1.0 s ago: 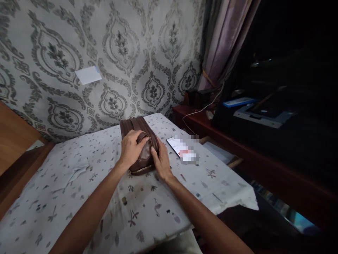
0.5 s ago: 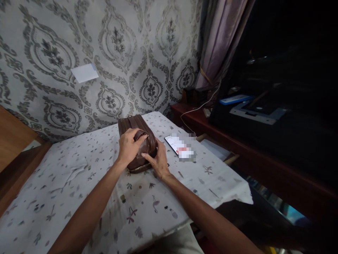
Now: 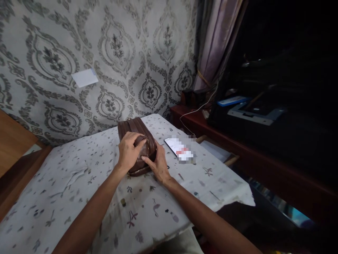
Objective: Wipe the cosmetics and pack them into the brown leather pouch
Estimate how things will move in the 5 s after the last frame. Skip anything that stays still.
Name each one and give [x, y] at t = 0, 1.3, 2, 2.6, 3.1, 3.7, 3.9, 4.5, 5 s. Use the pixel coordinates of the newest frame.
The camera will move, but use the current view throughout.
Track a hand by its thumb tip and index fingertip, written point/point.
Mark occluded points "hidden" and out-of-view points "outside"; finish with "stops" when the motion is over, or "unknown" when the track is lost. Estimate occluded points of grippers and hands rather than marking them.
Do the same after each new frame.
left hand: [144, 139]/[145, 137] [142, 159]/[147, 143] [145, 156]/[144, 141] [139, 160]/[145, 153] [143, 157]/[145, 149] [143, 139]/[144, 139] [144, 139]/[144, 140] [148, 144]/[149, 144] [147, 148]/[151, 148]
right hand: [142, 156]/[154, 138] [152, 152]/[148, 139] [147, 153]/[148, 139] [148, 154]/[149, 140] [148, 155]/[151, 138] [146, 155]/[154, 137] [148, 155]/[149, 141] [148, 155]/[147, 144] [147, 156]/[147, 145]

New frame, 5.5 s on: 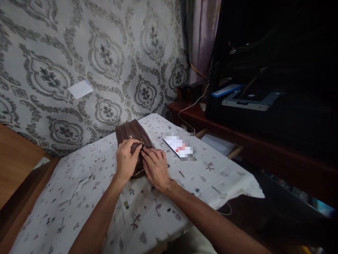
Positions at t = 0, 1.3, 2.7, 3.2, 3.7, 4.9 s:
left hand: [140, 144]/[141, 145] [142, 146]/[143, 146] [144, 150]/[146, 151] [143, 150]/[143, 151] [145, 153]/[146, 153] [145, 154]/[145, 155]
right hand: [144, 160]/[138, 151] [146, 159]/[140, 149] [146, 163]/[142, 151] [147, 166]/[143, 152] [147, 167]/[142, 153] [148, 169]/[143, 155]

